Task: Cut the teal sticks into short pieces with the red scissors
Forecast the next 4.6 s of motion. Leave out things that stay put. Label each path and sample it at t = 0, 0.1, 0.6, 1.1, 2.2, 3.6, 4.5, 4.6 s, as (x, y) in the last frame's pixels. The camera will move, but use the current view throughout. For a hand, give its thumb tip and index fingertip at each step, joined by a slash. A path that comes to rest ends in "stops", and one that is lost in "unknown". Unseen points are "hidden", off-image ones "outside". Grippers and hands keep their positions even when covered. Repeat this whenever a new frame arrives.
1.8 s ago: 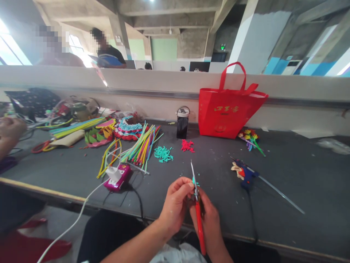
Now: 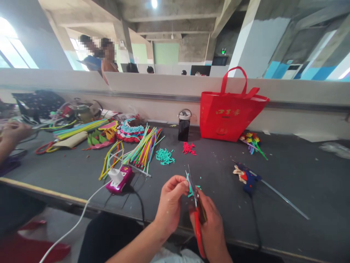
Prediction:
red and yellow handled scissors: (196, 205) (195, 204) (197, 204) (196, 203) (200, 204) (231, 200) stops
short teal stick piece: (188, 180) (188, 179) (191, 186) (192, 187) (197, 187) hidden hidden hidden
left hand: (188, 183)/(188, 187) (190, 184)/(189, 187) (193, 186)/(191, 189) (193, 186)/(191, 189) (198, 190)/(195, 193) (167, 155)/(167, 156) (172, 161)/(173, 162) (171, 160)/(173, 161)
right hand: (195, 208)/(196, 188) (195, 207)/(196, 187) (197, 205)/(197, 188) (196, 206)/(198, 190) (197, 204)/(198, 191) (220, 200)/(216, 192) (221, 200)/(219, 191) (221, 200)/(219, 191)

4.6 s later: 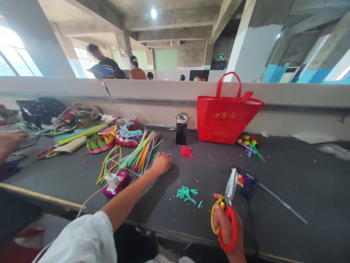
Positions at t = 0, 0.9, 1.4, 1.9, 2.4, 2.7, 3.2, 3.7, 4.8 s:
red and yellow handled scissors: (228, 205) (210, 199) (199, 196) (201, 197) (203, 198) (203, 198) (204, 199) (204, 201) (219, 203)
short teal stick piece: hidden (181, 161) (196, 175) (198, 178) (199, 180) (200, 180) (199, 178) (200, 180) hidden
left hand: (169, 164)/(171, 165) (179, 162)/(180, 161) (195, 176)/(194, 176) (198, 181)/(197, 185) (198, 182)/(199, 188) (199, 182)/(199, 188) (198, 182)/(198, 188) (200, 183)/(200, 188) (173, 168)/(174, 167)

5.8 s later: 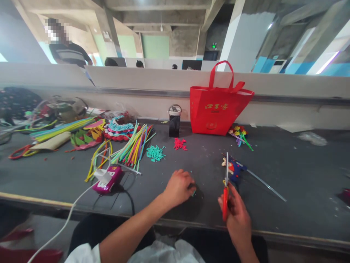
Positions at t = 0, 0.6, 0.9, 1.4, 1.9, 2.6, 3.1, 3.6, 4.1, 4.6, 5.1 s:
red and yellow handled scissors: (226, 186) (221, 184) (202, 171) (212, 168) (205, 167) (188, 188) stops
short teal stick piece: hidden (191, 178) (194, 183) (198, 183) (195, 181) (176, 162) (177, 168) stops
left hand: (193, 187)/(193, 186) (188, 180)/(191, 181) (194, 187)/(193, 185) (182, 186)/(184, 185) (192, 183)/(195, 184) (178, 165)/(178, 167) (182, 172)/(181, 173) stops
right hand: (220, 200)/(229, 184) (209, 196)/(222, 180) (197, 183)/(205, 168) (204, 179)/(212, 167) (199, 179)/(207, 165) (186, 200)/(193, 178) (189, 200)/(193, 180) (191, 200)/(196, 181) (192, 200)/(197, 182) (191, 200)/(196, 182) (192, 198)/(195, 178)

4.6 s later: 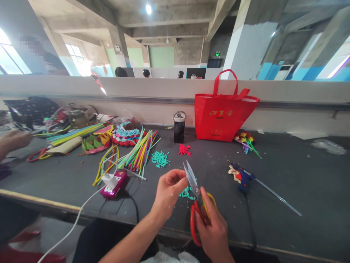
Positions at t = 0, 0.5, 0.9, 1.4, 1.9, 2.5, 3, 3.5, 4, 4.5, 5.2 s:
red and yellow handled scissors: (197, 197) (196, 196) (199, 190) (206, 176) (204, 175) (193, 202) (194, 200) (195, 201) (193, 201) (211, 189) (212, 183)
short teal stick piece: (187, 175) (186, 174) (185, 173) (194, 184) (195, 190) (186, 175) (189, 178) (192, 179) (191, 181) (195, 179) (197, 189)
left hand: (191, 178)/(189, 179) (188, 178)/(187, 179) (187, 179)/(186, 178) (193, 188)/(192, 185) (194, 192)/(194, 195) (187, 179)/(187, 182) (190, 182)/(189, 186) (192, 184)/(190, 188) (192, 183)/(191, 186) (195, 184)/(194, 189) (195, 189)/(195, 190)
right hand: (197, 208)/(202, 190) (198, 206)/(200, 186) (198, 197)/(203, 181) (198, 184)/(205, 170) (197, 183)/(204, 169) (187, 211)/(194, 189) (187, 212)/(195, 189) (189, 211)/(196, 190) (190, 208)/(193, 191) (202, 192)/(204, 182) (202, 186)/(206, 175)

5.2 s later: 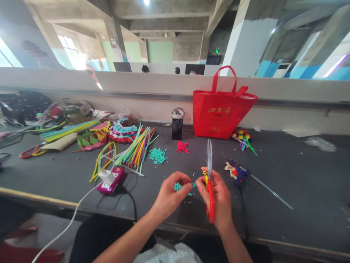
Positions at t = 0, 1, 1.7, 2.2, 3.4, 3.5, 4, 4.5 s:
red and yellow handled scissors: (209, 179) (193, 196) (194, 197) (194, 197) (208, 194) (209, 196) (215, 204) (195, 201)
short teal stick piece: (194, 185) (187, 173) (187, 177) (187, 176) (187, 173) (185, 172) (176, 169) (183, 175)
left hand: (192, 185)/(192, 185) (188, 178)/(187, 182) (189, 178)/(188, 181) (189, 178)/(188, 182) (187, 178)/(187, 183) (185, 177)/(185, 181) (176, 170)/(176, 173) (184, 180)/(184, 189)
right hand: (199, 181)/(203, 171) (191, 201)/(193, 184) (191, 200)/(192, 187) (192, 200)/(193, 187) (202, 191)/(203, 186) (202, 194)/(205, 188) (205, 207)/(204, 195) (195, 204)/(194, 189)

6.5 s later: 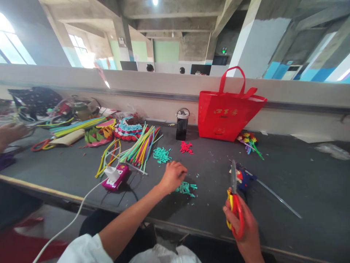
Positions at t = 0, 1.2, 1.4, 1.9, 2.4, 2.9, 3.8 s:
red and yellow handled scissors: hidden (203, 197) (199, 202) (196, 214) (200, 216) (199, 202) (203, 199)
short teal stick piece: hidden (193, 171) (190, 179) (186, 191) (183, 190) (187, 202) (187, 195)
left hand: (183, 173)/(186, 174) (195, 174)/(193, 176) (195, 183)/(192, 183) (192, 195)/(188, 196) (185, 194)/(184, 196) (187, 208)/(186, 207) (188, 201)/(187, 200)

